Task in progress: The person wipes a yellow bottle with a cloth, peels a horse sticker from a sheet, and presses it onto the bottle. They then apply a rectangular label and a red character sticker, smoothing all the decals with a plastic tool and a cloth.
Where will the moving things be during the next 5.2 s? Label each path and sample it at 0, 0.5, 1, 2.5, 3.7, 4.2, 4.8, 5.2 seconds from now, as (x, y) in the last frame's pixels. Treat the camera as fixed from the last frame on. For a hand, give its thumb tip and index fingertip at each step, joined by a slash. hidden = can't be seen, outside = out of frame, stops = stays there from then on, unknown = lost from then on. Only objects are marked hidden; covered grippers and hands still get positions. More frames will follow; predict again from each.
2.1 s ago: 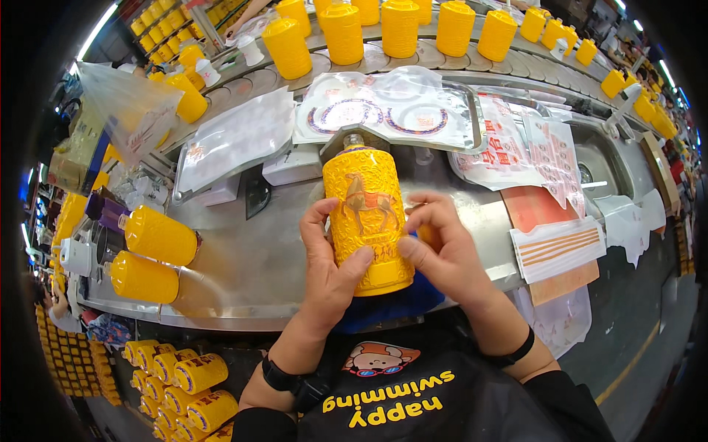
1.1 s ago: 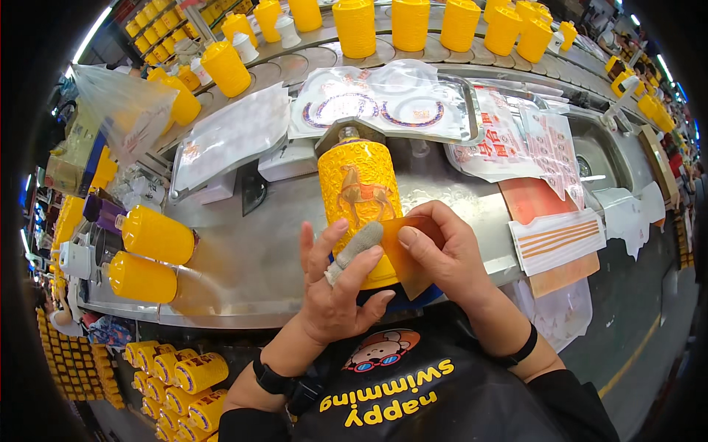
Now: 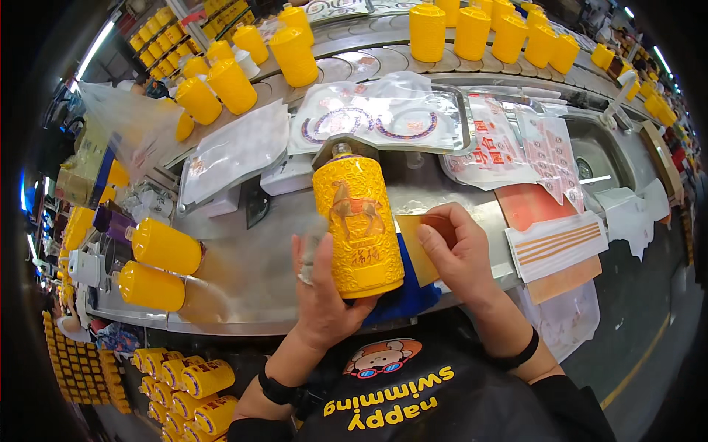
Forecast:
yellow bottle with horse decal: (357, 224) (336, 221) (334, 218) (356, 219) stops
orange plastic scraper: (424, 245) hidden hidden (436, 267) hidden hidden hidden hidden
thin orange decal strip: (562, 248) (562, 248) (558, 258) (380, 307) (383, 284) (385, 283) stops
small grey cloth: (311, 250) hidden hidden (308, 253) (301, 251) (301, 250) (302, 248) (328, 293)
left hand: (381, 289)/(337, 240) (367, 287)/(307, 219) (364, 285)/(305, 219) (365, 305)/(346, 254) (360, 283)/(334, 263) (360, 282)/(329, 251) (361, 280)/(328, 250) (351, 298)/(348, 296)
right hand: (417, 232)/(419, 222) (564, 264)/(557, 251) (557, 262)/(553, 251) (418, 300)/(411, 298) (415, 281)/(420, 275) (417, 282)/(423, 276) stops

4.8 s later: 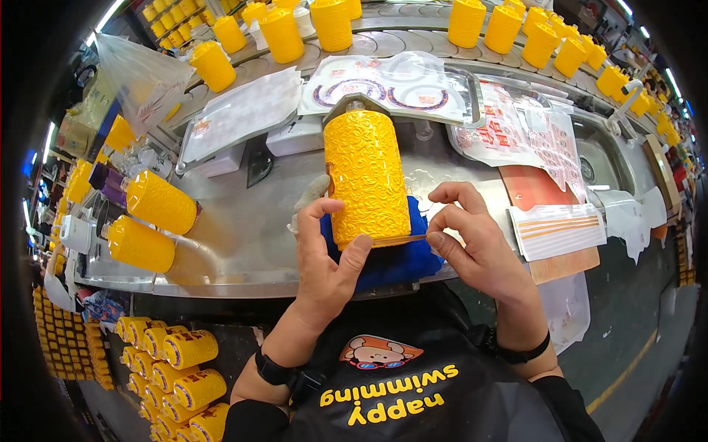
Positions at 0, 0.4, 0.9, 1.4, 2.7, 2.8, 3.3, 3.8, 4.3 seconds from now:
small grey cloth: (310, 199) (334, 246) (375, 252) (360, 257) (353, 258) (358, 258) (362, 258) (326, 244) hidden
left hand: (369, 237)/(336, 204) (358, 254)/(356, 249) (376, 266)/(396, 267) (370, 264)/(381, 268) (369, 265)/(380, 267) (370, 265)/(382, 267) (368, 269)/(380, 268) (348, 261)/(350, 255) unknown
right hand: (431, 238)/(440, 236) (430, 238)/(436, 235) (427, 248)/(434, 241) (428, 242)/(436, 239) (429, 234)/(440, 238) (429, 234)/(440, 238) (426, 236)/(432, 237) (460, 236)/(462, 219) (450, 239)/(451, 229)

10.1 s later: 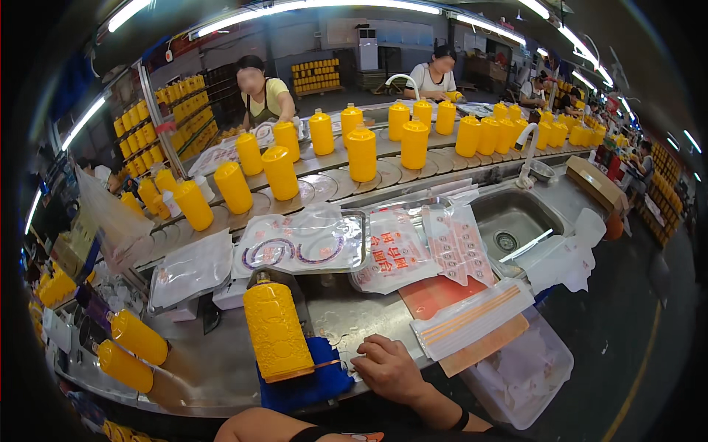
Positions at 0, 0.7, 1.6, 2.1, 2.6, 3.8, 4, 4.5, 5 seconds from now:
small grey cloth: hidden hidden hidden hidden hidden hidden hidden (289, 417) (243, 372)
left hand: outside outside (271, 349)/(305, 340) unknown

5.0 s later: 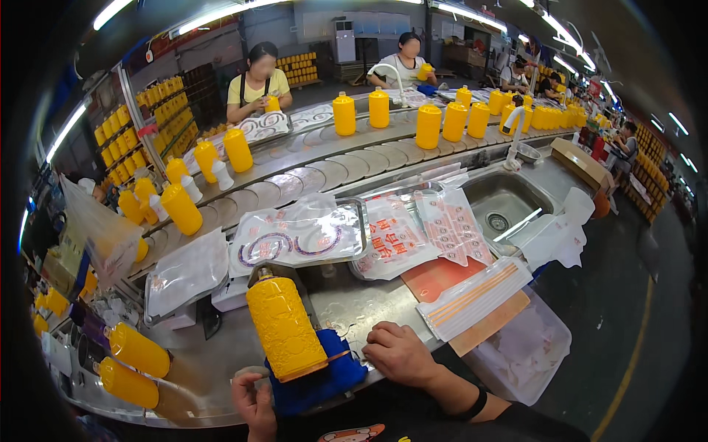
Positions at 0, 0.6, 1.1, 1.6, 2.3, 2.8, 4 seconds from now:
small grey cloth: (252, 376) (253, 376) (254, 377) (251, 375) (253, 375) (259, 382) (305, 384)
left hand: (264, 387)/(256, 377) (271, 384)/(265, 379) (273, 384)/(270, 381) (269, 381)/(268, 379) (269, 380)/(269, 379) (280, 385)/(276, 382) (318, 390)/(327, 385)
right hand: (371, 358)/(369, 352) (371, 358)/(370, 352) (371, 358)/(370, 352) (370, 357)/(370, 352) (371, 358)/(370, 352) (376, 350)/(371, 341) (343, 364)/(349, 361)

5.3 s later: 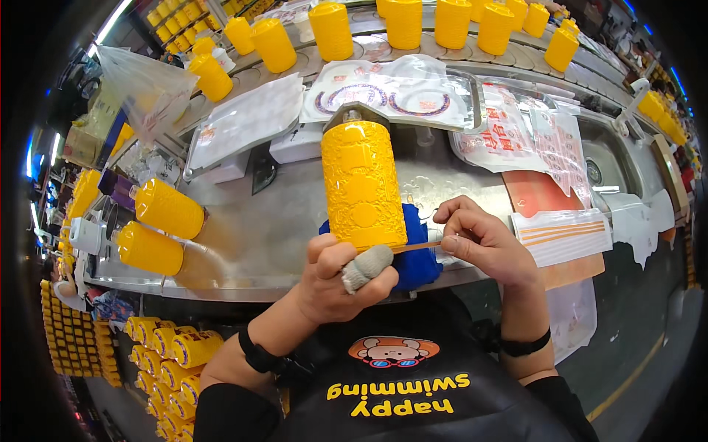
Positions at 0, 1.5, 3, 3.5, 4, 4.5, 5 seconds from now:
yellow bottle with horse decal: (363, 186) (358, 185) (349, 187) (347, 188) (346, 188) (337, 187) (326, 185)
thin orange decal strip: (413, 248) (392, 247) (382, 247) (380, 247) (373, 247) (364, 246) (352, 242)
small grey cloth: (366, 266) (333, 261) (339, 263) (341, 263) (328, 263) (327, 261) (318, 259)
left hand: (375, 279)/(389, 277) (361, 270)/(368, 274) (351, 272)/(359, 275) (350, 272)/(357, 275) (347, 273)/(353, 275) (342, 268)/(347, 273) (335, 270)/(339, 268)
right hand: (443, 245)/(450, 247) (428, 245)/(436, 250) (400, 249)/(406, 251) (395, 248)/(403, 250) (392, 248)/(396, 244) (381, 248)/(387, 245) (367, 245)/(375, 244)

